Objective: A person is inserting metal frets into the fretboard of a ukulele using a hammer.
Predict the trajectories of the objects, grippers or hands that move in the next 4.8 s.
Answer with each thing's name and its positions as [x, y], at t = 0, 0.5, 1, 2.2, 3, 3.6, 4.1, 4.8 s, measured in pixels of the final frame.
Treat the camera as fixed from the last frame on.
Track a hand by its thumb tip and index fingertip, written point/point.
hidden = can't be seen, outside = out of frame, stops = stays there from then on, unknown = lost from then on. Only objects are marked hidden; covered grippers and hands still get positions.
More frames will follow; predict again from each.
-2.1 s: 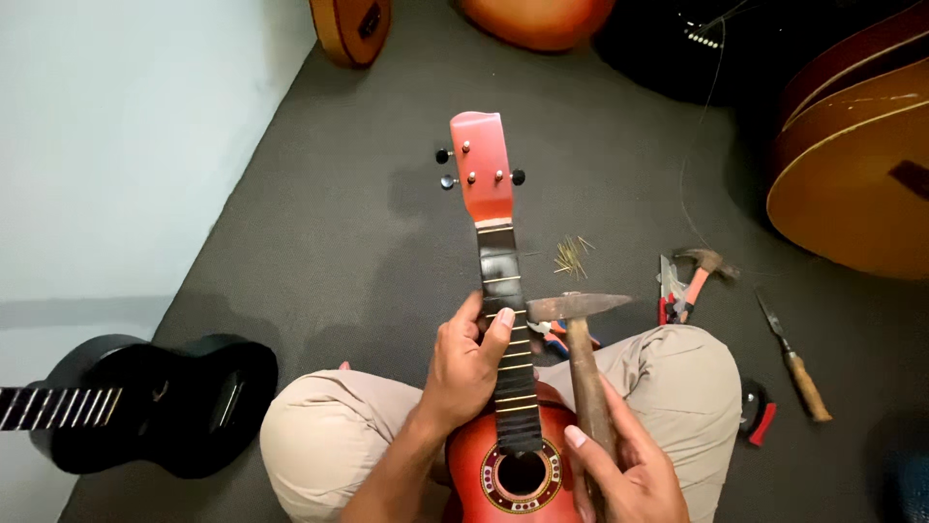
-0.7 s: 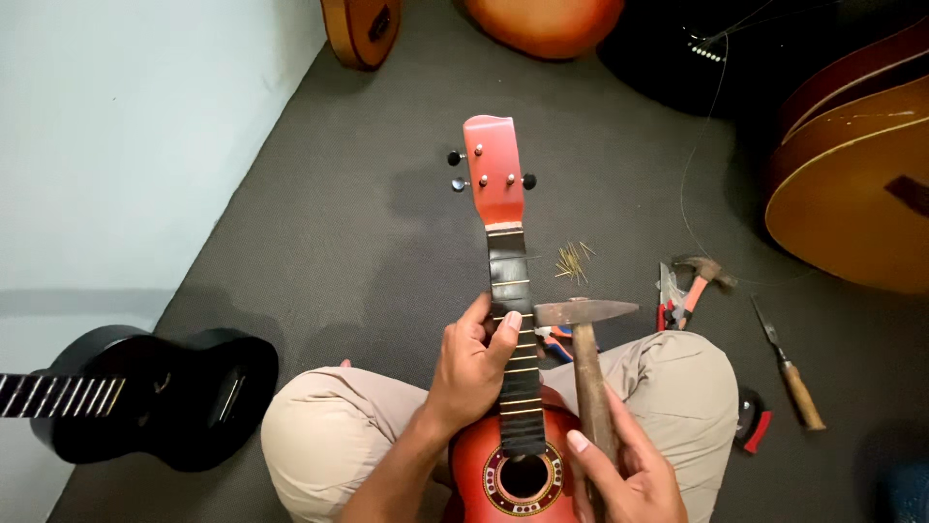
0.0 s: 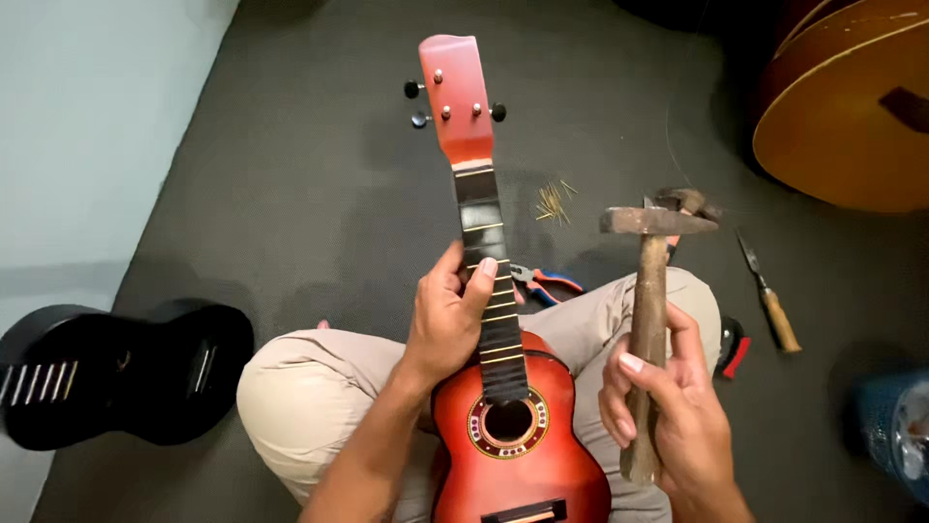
red ukulele: [499, 340] [503, 344] [502, 349] [514, 346] [524, 339] [525, 343] stops
wooden-handled cross-peen hammer: [649, 308] [637, 316] [625, 319] [640, 323] [610, 360] hidden hidden hidden
thin brass fret wire: [498, 261] [504, 265] [503, 267] [509, 266] [517, 264] [519, 266] [523, 268] [524, 273]
left hand: [494, 261]/[489, 276] [495, 264]/[502, 277] [498, 268]/[495, 287] [487, 264]/[536, 292] [490, 259]/[540, 261] [494, 263]/[542, 250] [499, 269]/[546, 291] [500, 271]/[535, 294]
right hand: [625, 360]/[638, 310] [612, 370]/[627, 308] [604, 375]/[623, 313] [625, 367]/[651, 298] [611, 401]/[614, 365] [592, 403]/[586, 394] [586, 285]/[571, 274] [554, 278]/[548, 283]

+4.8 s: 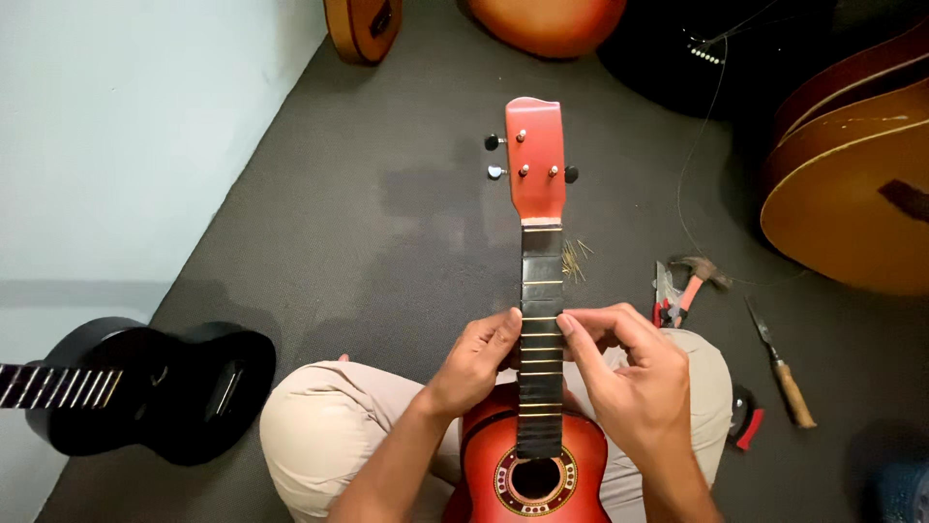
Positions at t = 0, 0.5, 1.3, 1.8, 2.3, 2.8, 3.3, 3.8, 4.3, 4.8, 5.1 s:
red ukulele: [540, 389] [538, 393] [551, 379] [558, 380] [552, 380] stops
thin brass fret wire: [540, 318] [544, 327] [572, 363] [562, 375] [553, 375] [557, 374] [554, 372] [552, 373] [559, 373] stops
left hand: [519, 315]/[549, 340] [525, 328]/[559, 295] [531, 325]/[534, 360] [545, 377]/[576, 336] [539, 377]/[568, 338] [541, 371]/[567, 349] [541, 371]/[568, 349] [549, 388]/[570, 338] [548, 374]/[570, 334] stops
right hand: [568, 324]/[562, 328] [567, 326]/[558, 327] [600, 369]/[599, 374] [586, 380]/[584, 383] [576, 381]/[577, 381] [579, 380]/[583, 378] [576, 377]/[577, 385] [574, 375]/[575, 382] [576, 385]/[575, 380] stops

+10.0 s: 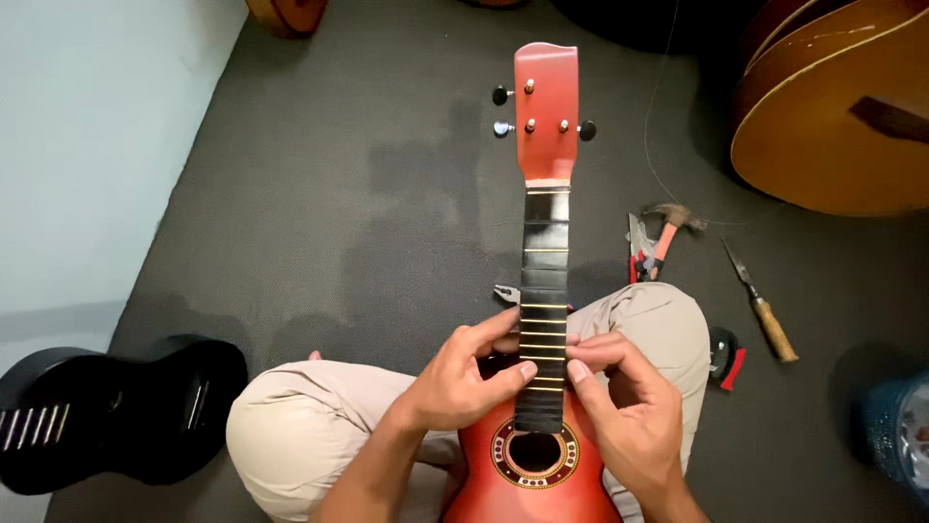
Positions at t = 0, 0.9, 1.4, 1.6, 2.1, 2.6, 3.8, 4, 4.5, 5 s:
red ukulele: [541, 370] [545, 369] [539, 366] [535, 367] [470, 391] [444, 425] [456, 486] [458, 497] outside outside
wooden-handled cross-peen hammer: hidden hidden hidden hidden [516, 365] [497, 389] [647, 513] outside outside outside
thin brass fret wire: [544, 359] [551, 357] [549, 352] [546, 352] [474, 369] [447, 401] [456, 455] [457, 464] outside outside
left hand: [536, 366]/[558, 321] [549, 361]/[559, 340] [542, 356]/[558, 325] [539, 357]/[555, 328] [471, 377]/[475, 329] [441, 407]/[441, 352] [445, 471]/[457, 418] [446, 480]/[458, 432] outside/[502, 492] outside
right hand: [578, 363]/[568, 361] [569, 358]/[572, 358] [578, 358]/[564, 350] [607, 340]/[596, 328] [566, 335]/[566, 317] [476, 397]/[471, 368] [619, 484]/[591, 420] [601, 515]/[589, 456] outside outside

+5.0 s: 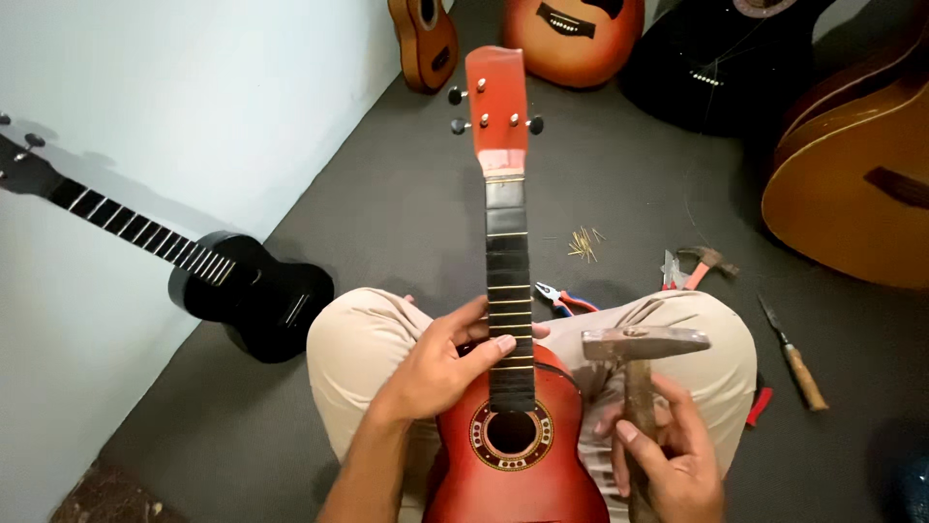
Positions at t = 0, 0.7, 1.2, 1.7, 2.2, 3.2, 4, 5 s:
red ukulele: [511, 353] [520, 286] [513, 240] [512, 229] [506, 236] stops
wooden-handled cross-peen hammer: [639, 404] [631, 331] [592, 218] [586, 235] [587, 242] [588, 245] [555, 234] [547, 239]
thin brass fret wire: [521, 338] [530, 268] [521, 226] [516, 221] [511, 228] stops
left hand: [512, 341]/[530, 311] [521, 265]/[536, 255] [520, 224]/[529, 209] [511, 223]/[520, 210] [507, 226]/[516, 220] [507, 228]/[515, 224] [507, 226]/[516, 221] [503, 229]/[506, 231]
right hand: [622, 428]/[637, 379] [619, 361]/[627, 319] [593, 229]/[593, 225] [583, 248]/[587, 251] [583, 256]/[587, 259] [583, 254]/[587, 257] [556, 267]/[553, 259] [551, 279]/[553, 264]

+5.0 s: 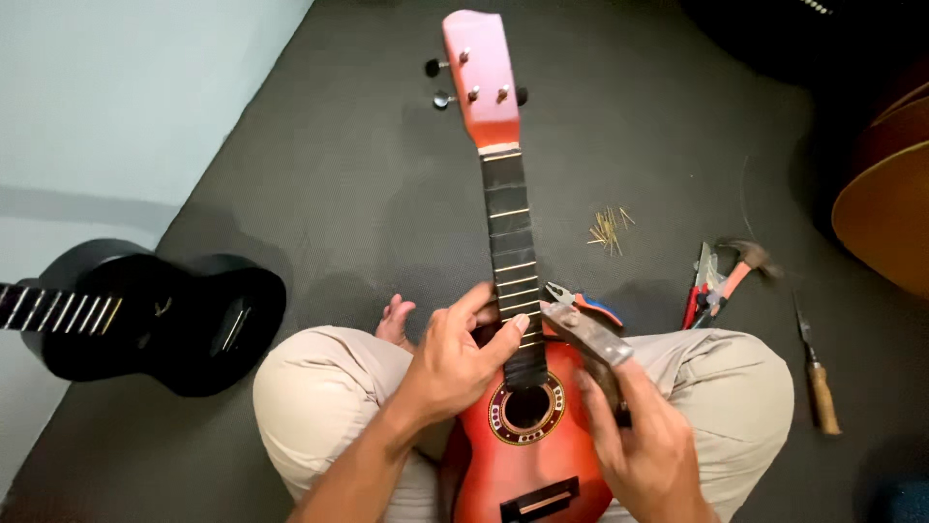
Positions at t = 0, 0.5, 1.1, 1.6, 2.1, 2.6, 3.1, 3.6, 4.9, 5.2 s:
red ukulele: [521, 333] [518, 334] [509, 358] [513, 374] [523, 372] [525, 377] stops
wooden-handled cross-peen hammer: [607, 378] [633, 387] [650, 402] [635, 401] [630, 398] [612, 393] [606, 394] [604, 399] [612, 399] [634, 391]
thin brass fret wire: [533, 314] [528, 314] [518, 334] hidden hidden hidden hidden hidden hidden hidden
left hand: [523, 320]/[525, 313] [517, 321]/[530, 301] [504, 337]/[521, 303] [522, 355]/[542, 329] [533, 329]/[540, 314] [524, 325]/[542, 324] [521, 338]/[536, 329] stops
right hand: [588, 387]/[592, 360] [613, 391]/[620, 383] [638, 407]/[625, 378] [629, 411]/[605, 383] [626, 406]/[600, 378] [609, 399]/[578, 382] [601, 404]/[574, 385] [593, 413]/[573, 392] [605, 407]/[578, 386] [626, 400]/[606, 380]

